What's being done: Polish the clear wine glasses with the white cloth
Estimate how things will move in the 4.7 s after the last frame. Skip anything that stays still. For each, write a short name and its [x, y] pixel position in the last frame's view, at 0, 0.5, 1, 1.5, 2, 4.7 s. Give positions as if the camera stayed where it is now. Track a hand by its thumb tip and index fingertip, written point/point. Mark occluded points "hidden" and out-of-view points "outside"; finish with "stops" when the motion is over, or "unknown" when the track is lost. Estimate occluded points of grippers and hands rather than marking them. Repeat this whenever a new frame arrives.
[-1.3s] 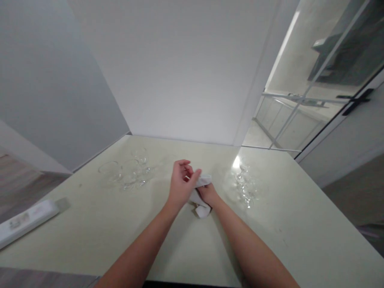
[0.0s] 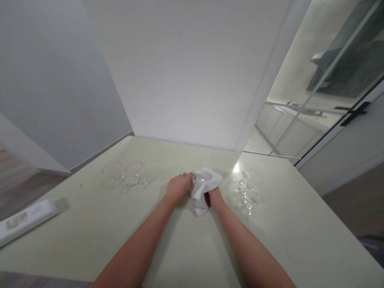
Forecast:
clear wine glass: [200, 178] [203, 184] [201, 183] [199, 181] [200, 180] [200, 190]
left hand: [191, 180]/[192, 179] [192, 180]/[193, 186] [195, 184]/[194, 182] [192, 178]/[193, 177] [187, 171]/[190, 178] [182, 175]/[183, 184]

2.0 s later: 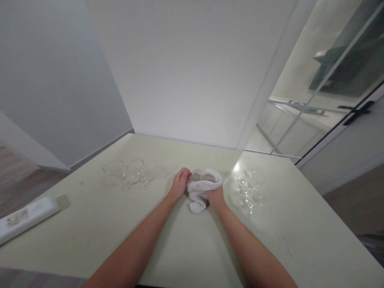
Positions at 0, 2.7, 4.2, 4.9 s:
white cloth: [201, 190] hidden [204, 204] [207, 194]
clear wine glass: [202, 178] [202, 188] [202, 191] [207, 188]
left hand: [188, 169]/[191, 176] [184, 173]/[184, 182] [186, 170]/[187, 181] [188, 169]/[189, 179]

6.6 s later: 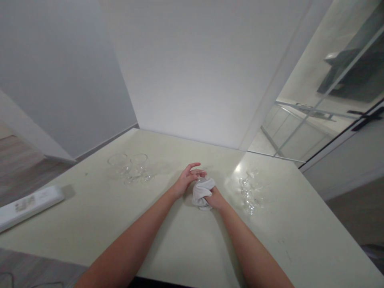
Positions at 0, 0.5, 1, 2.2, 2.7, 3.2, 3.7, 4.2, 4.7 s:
clear wine glass: [203, 189] [201, 182] [198, 176] [205, 177] [190, 165] [196, 167] [201, 167] [204, 166] [205, 166]
left hand: [199, 177]/[200, 165] [203, 181]/[200, 167] [195, 170]/[196, 165] [208, 189]/[200, 167] [195, 169]/[184, 154] [198, 173]/[191, 157] [200, 174]/[196, 158] [200, 174]/[204, 173] [199, 177]/[202, 179]
right hand: [196, 192]/[196, 189] [197, 192]/[196, 189] [202, 183]/[199, 181] [202, 181]/[200, 177] [196, 188]/[194, 184] stops

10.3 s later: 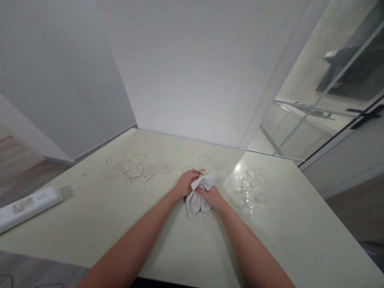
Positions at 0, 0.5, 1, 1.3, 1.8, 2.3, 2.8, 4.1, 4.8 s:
left hand: [199, 180]/[203, 181] [199, 180]/[203, 181] [199, 179]/[203, 180] [199, 180]/[202, 180] [199, 179]/[202, 178] [200, 179]/[202, 179] [200, 179]/[202, 179] [199, 183]/[202, 174] [199, 188]/[202, 180]

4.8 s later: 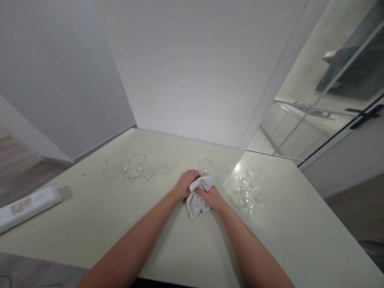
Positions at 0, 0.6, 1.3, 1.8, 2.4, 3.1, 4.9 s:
white cloth: [199, 197] [203, 188] [215, 175] [219, 177] [217, 177] [215, 177] [204, 176]
clear wine glass: [205, 168] [196, 164] [207, 175] [210, 178] [203, 182] [204, 177] [187, 174]
left hand: [198, 188]/[202, 181] [197, 180]/[198, 176] [201, 182]/[196, 183] [201, 185]/[197, 185] [194, 177]/[192, 179] [193, 173]/[189, 176] [203, 176]/[201, 170]
right hand: [195, 189]/[194, 183] [202, 181]/[201, 179] [213, 185]/[209, 173] [211, 177]/[213, 173] unknown

